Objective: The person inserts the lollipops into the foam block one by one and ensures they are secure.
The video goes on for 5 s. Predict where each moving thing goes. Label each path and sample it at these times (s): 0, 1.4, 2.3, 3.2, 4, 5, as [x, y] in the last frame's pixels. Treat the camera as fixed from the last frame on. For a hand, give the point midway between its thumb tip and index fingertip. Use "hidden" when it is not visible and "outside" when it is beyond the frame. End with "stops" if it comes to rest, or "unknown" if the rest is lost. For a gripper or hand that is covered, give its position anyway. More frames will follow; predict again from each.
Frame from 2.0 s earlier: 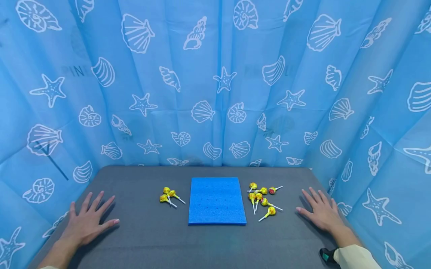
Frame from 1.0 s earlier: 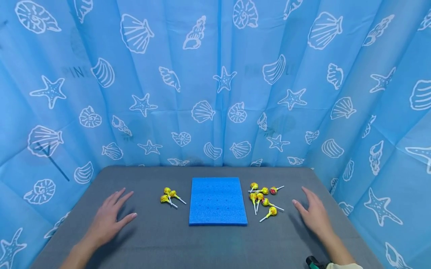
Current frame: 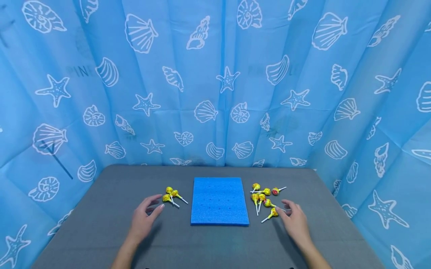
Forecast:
yellow lollipop with white stick: [273, 213] [272, 214] [268, 197] [255, 180] [242, 173] [233, 175]
left hand: [167, 200] [198, 209] stops
right hand: [285, 205] [277, 211] [271, 194] [258, 177] [246, 171] [236, 174]

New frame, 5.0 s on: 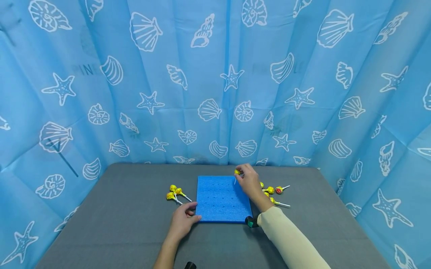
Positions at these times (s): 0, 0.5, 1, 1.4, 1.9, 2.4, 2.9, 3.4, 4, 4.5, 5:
right hand: [239, 172] [238, 174] [238, 176] [239, 173] [249, 175] [256, 182] [261, 189] [260, 191] [260, 193] [260, 193] [263, 187]

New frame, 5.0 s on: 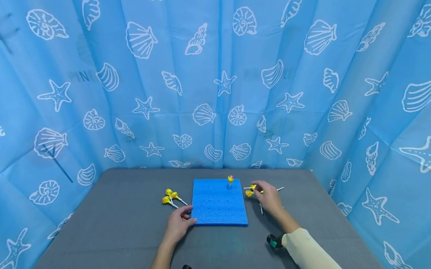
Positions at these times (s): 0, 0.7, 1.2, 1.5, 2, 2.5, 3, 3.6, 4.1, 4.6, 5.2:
yellow lollipop with white stick: [250, 194] [247, 202] [247, 200] [247, 200] [246, 192] [243, 184] [237, 177] [229, 170] [224, 169] [224, 173] [224, 175]
right hand: [257, 189] [250, 194] [247, 198] [247, 197] [247, 190] [243, 181] [238, 174] [232, 167] [226, 167] [226, 171] [226, 174]

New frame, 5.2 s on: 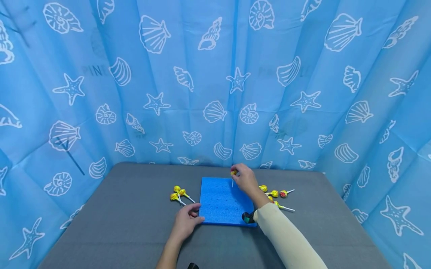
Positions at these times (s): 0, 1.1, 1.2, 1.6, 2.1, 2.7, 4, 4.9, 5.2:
right hand: [235, 173] [236, 173] [236, 173] [239, 173] [249, 174] [264, 175] [266, 185] [268, 181] [266, 181]

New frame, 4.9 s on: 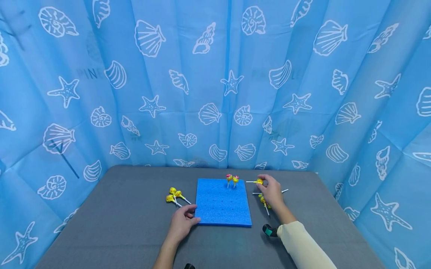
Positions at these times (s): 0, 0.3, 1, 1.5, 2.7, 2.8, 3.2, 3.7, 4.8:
yellow lollipop with white stick: [258, 182] [256, 182] [251, 177] [245, 175] [226, 166] [226, 166] [223, 171] [221, 175] [220, 179]
right hand: [262, 181] [260, 181] [254, 176] [250, 171] [230, 164] [229, 165] [225, 170] [223, 174] [220, 178]

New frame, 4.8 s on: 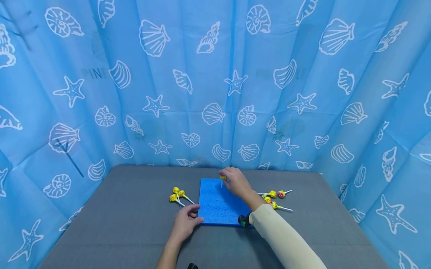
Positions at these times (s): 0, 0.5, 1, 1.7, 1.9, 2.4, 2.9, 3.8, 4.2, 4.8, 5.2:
yellow and red lollipop with white stick: [275, 205] [275, 205] [275, 205] [275, 205] [275, 205] hidden hidden [280, 212] [281, 214] [280, 207] [274, 199]
right hand: [224, 178] [224, 177] [225, 178] [243, 188] [249, 192] [263, 199] [272, 203] [279, 214] [281, 215] [280, 206] [275, 198]

